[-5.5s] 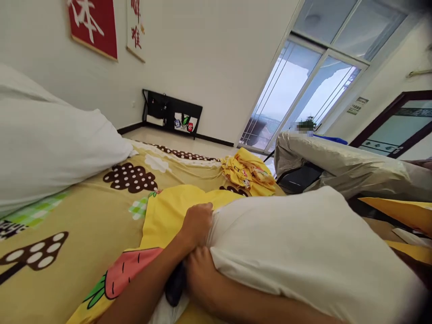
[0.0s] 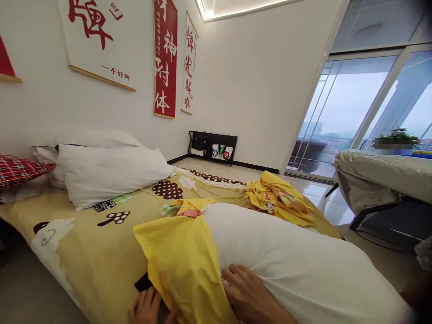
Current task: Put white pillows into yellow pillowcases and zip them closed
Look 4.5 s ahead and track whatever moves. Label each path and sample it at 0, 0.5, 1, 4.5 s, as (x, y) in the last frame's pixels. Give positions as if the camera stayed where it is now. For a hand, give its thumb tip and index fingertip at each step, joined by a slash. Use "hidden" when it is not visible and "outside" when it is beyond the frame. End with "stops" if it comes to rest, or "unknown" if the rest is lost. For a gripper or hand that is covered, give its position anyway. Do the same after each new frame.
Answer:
white pillow: (297, 265) (299, 269) (293, 271) (284, 257)
yellow pillowcase with carrot print: hidden (194, 257) (184, 266) (176, 245)
right hand: (223, 287)/(227, 291) (219, 255)/(219, 260) (220, 276)/(217, 275) (218, 271)/(220, 276)

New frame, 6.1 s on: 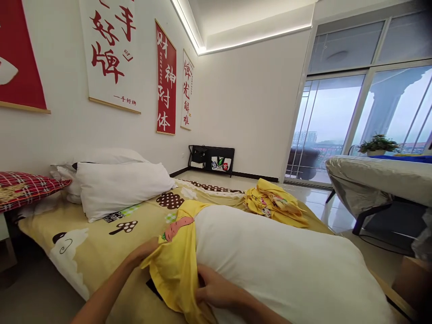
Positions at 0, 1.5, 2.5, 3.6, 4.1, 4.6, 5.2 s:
white pillow: (280, 265) hidden (268, 257) (303, 235) (291, 230) (295, 227) (284, 236)
yellow pillowcase with carrot print: (177, 261) (177, 257) (187, 217) (193, 189) (194, 193) (203, 197) (200, 201)
left hand: (170, 239)/(166, 247) (150, 259)/(152, 260) (205, 210)/(208, 209) (211, 199)/(209, 202) (234, 190)/(236, 189) (230, 206)/(234, 206) (239, 189)/(240, 190)

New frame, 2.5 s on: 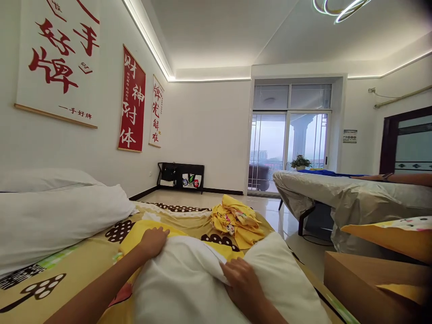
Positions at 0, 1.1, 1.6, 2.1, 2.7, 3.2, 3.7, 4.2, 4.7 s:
white pillow: (226, 283) (251, 252) (243, 248) (247, 244) (239, 255) (247, 253) (256, 251) (246, 251) (252, 269)
yellow pillowcase with carrot print: (138, 252) (145, 216) (149, 219) (161, 223) (156, 229) (172, 227) (178, 241) (182, 246) (191, 237)
left hand: (162, 239)/(167, 237) (167, 225)/(165, 229) (194, 211)/(196, 210) (190, 230)/(195, 228) (199, 210)/(201, 210) (225, 233)/(226, 232) (232, 262)/(230, 265) (141, 255)/(133, 242) (135, 236)/(137, 245)
right hand: (228, 274)/(220, 272) (189, 258)/(194, 217) (191, 253)/(185, 234) (208, 239)/(204, 225) (219, 250)/(204, 238) unknown

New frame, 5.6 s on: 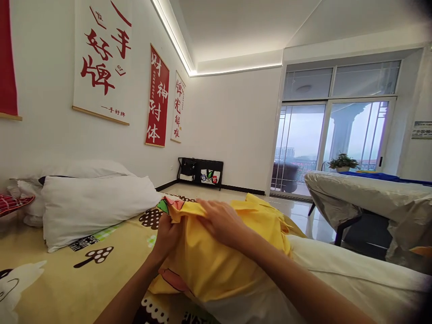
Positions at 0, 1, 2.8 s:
white pillow: (297, 281) (287, 275) (291, 275)
yellow pillowcase with carrot print: (219, 252) (220, 252) (210, 241)
left hand: (183, 214)/(183, 214) (186, 221)/(181, 228) (178, 223)/(176, 218)
right hand: (202, 218)/(198, 203) (211, 204)/(210, 203) (192, 216)/(194, 220)

